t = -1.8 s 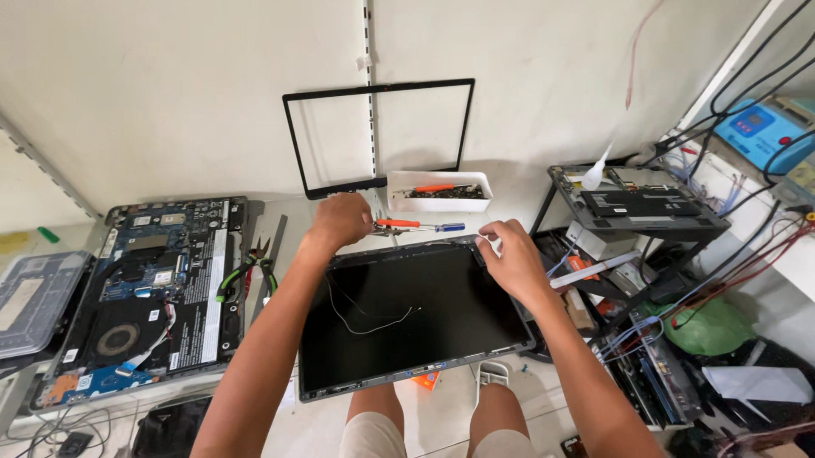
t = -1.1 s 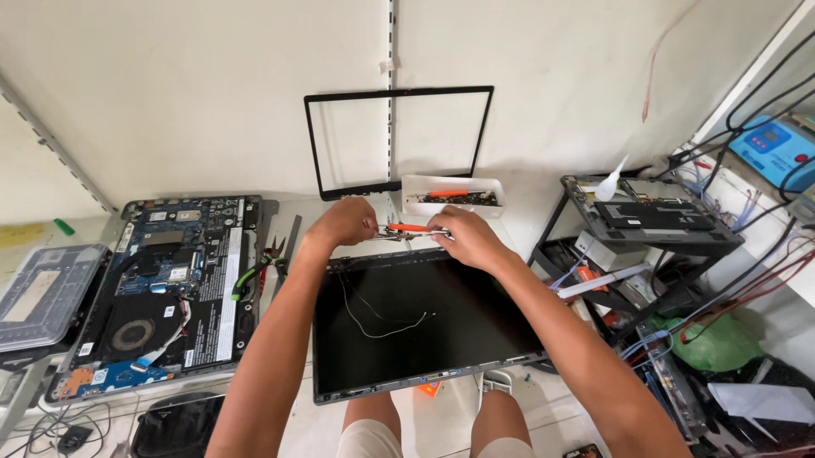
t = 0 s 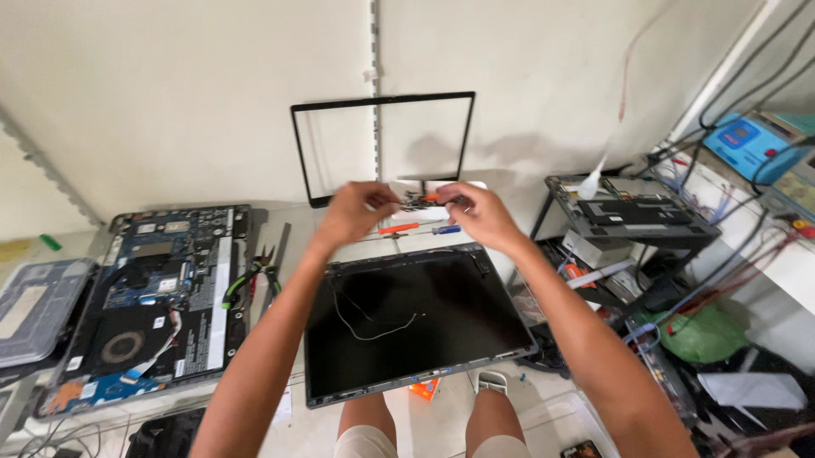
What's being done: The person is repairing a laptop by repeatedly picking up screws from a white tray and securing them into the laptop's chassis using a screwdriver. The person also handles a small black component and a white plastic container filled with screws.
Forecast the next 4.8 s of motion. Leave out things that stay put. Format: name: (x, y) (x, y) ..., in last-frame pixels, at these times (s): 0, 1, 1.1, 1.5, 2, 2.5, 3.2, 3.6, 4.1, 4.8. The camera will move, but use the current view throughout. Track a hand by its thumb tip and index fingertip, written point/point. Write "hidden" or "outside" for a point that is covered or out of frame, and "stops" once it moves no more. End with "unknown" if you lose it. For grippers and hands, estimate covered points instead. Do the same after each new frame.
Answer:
small metal laptop hinge: (415, 204) (464, 238) (464, 239) (467, 239) (469, 239) (468, 240) (469, 241) (470, 240) (468, 242) (466, 247)
left hand: (395, 211)/(398, 200) (435, 238)/(451, 240) (435, 238)/(452, 240) (436, 239)/(452, 243) (452, 245)/(453, 244) (451, 247)/(452, 245) (454, 255)/(451, 257) (449, 255)/(453, 255) stops
right hand: (451, 207)/(438, 192) (475, 231)/(469, 228) (475, 232)/(470, 228) (476, 232)/(471, 230) (477, 232)/(470, 231) (477, 243)/(472, 232) (475, 239)/(471, 233) (475, 240)/(471, 235) (470, 249)/(468, 235) (463, 251)/(467, 241)

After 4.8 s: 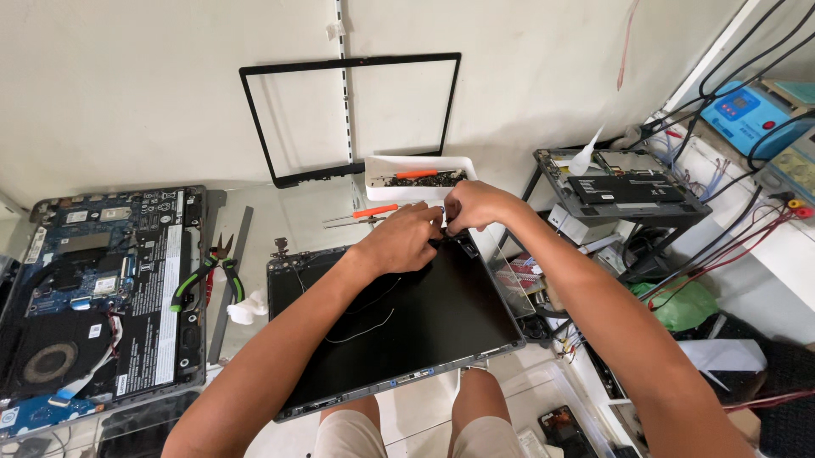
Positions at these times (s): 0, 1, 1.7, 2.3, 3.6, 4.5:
left hand: (430, 247)/(435, 246) (434, 247)/(436, 244) (434, 244)/(434, 247) (431, 227)/(433, 225) (437, 230)/(434, 226) (443, 231)/(433, 227)

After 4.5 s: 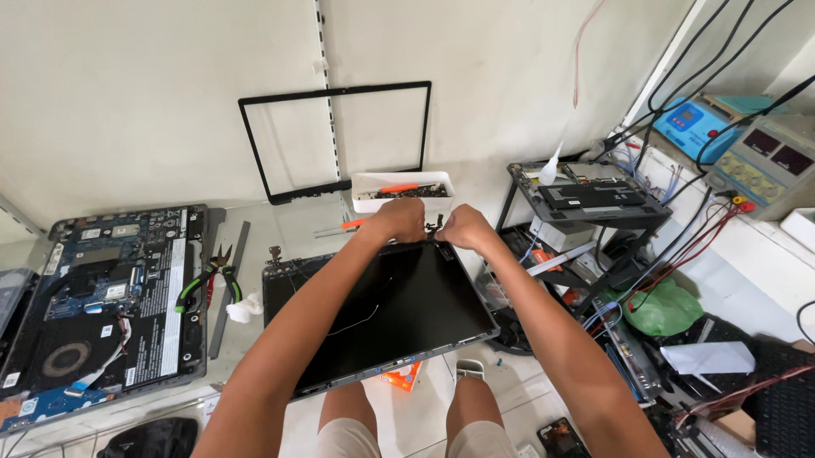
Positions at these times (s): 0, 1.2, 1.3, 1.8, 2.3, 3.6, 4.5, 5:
laptop screen assembly: (377, 312) (378, 285) (374, 274) (371, 229) (376, 239) stops
small metal laptop hinge: (436, 229) (454, 191) (460, 172) (479, 151) (491, 170) stops
left hand: (426, 236)/(417, 234) (439, 199)/(434, 195) (443, 178)/(441, 175) (454, 157)/(459, 147) (470, 172)/(473, 165) stops
right hand: (434, 237)/(441, 235) (508, 313)/(493, 319) (505, 304)/(503, 310) (486, 267)/(474, 259) (477, 173)/(481, 154) (475, 179)/(478, 165) stops

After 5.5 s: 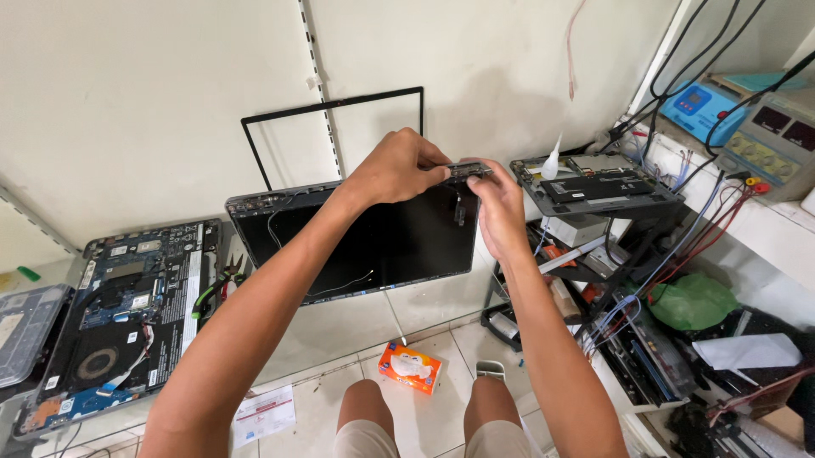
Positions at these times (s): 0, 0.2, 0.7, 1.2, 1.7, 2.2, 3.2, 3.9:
laptop screen assembly: (362, 242) (362, 241) (361, 240) (365, 238) (376, 244) (393, 284) stops
small metal laptop hinge: (469, 170) (468, 171) (469, 172) (468, 168) (451, 151) (445, 211) (435, 217) (429, 216)
left hand: (446, 174)/(451, 165) (447, 173)/(452, 166) (446, 175)/(450, 165) (232, 187)/(241, 192) (242, 192)/(255, 183) (285, 254)/(285, 253) (281, 265)/(281, 266) (275, 274)/(277, 274)
right hand: (464, 178)/(466, 156) (468, 175)/(468, 161) (469, 174)/(470, 165) (468, 169)/(470, 162) (451, 151)/(459, 154) (454, 213)/(465, 211) (435, 219)/(443, 213) (449, 217)/(448, 209)

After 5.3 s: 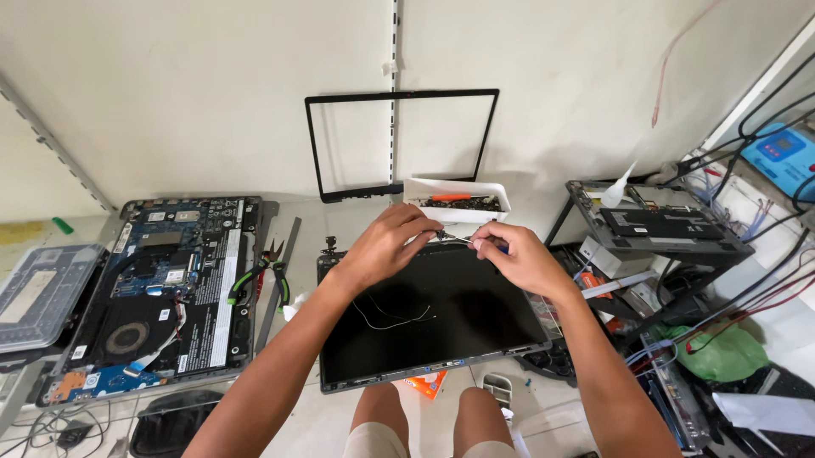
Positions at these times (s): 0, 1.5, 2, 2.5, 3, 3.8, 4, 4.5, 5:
blue-handled screwdriver: (481, 242) (486, 260) (482, 260) (479, 264) (478, 271) (474, 263) (488, 276) (548, 252) (601, 211)
left hand: (433, 233)/(438, 229) (412, 205)/(417, 204) (412, 205)/(419, 205) (414, 208)/(416, 205) (418, 210)/(418, 206) (414, 209)/(411, 203) (417, 212)/(417, 208) (424, 219)/(426, 218) (432, 245)/(429, 247)
right hand: (480, 244)/(472, 247) (496, 270)/(486, 267) (492, 271)/(481, 268) (492, 274)/(481, 272) (488, 282)/(477, 278) (490, 289)/(475, 265) (498, 292)/(492, 272) (561, 288)/(557, 266) (604, 210)/(599, 206)

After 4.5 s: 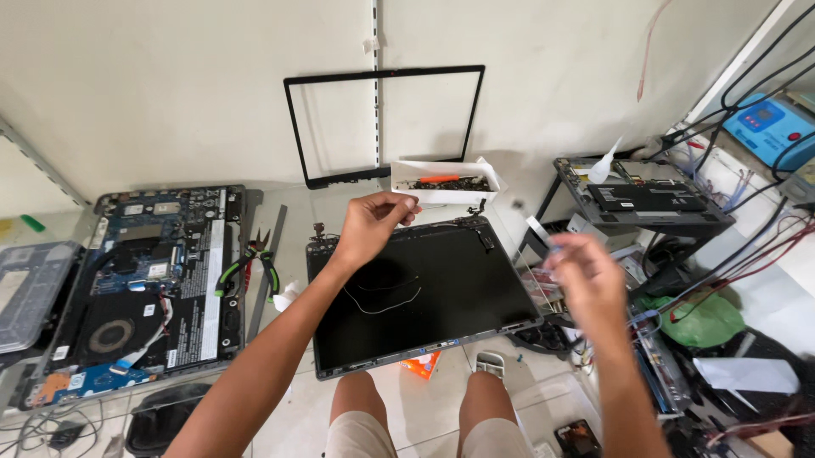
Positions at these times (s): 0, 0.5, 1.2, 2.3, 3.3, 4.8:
blue-handled screwdriver: (539, 232) (590, 188) (553, 196) (516, 169) (495, 159) (493, 165)
left hand: (413, 202)/(415, 202) (422, 228)/(419, 231) (424, 237)/(420, 234) (426, 239)/(422, 236) (454, 217)/(449, 221) (453, 221)/(451, 222)
right hand: (553, 267)/(548, 245) (593, 187)/(588, 184) (559, 191)/(558, 189) (523, 162)/(515, 165) (479, 157)/(518, 162) (492, 168)/(503, 153)

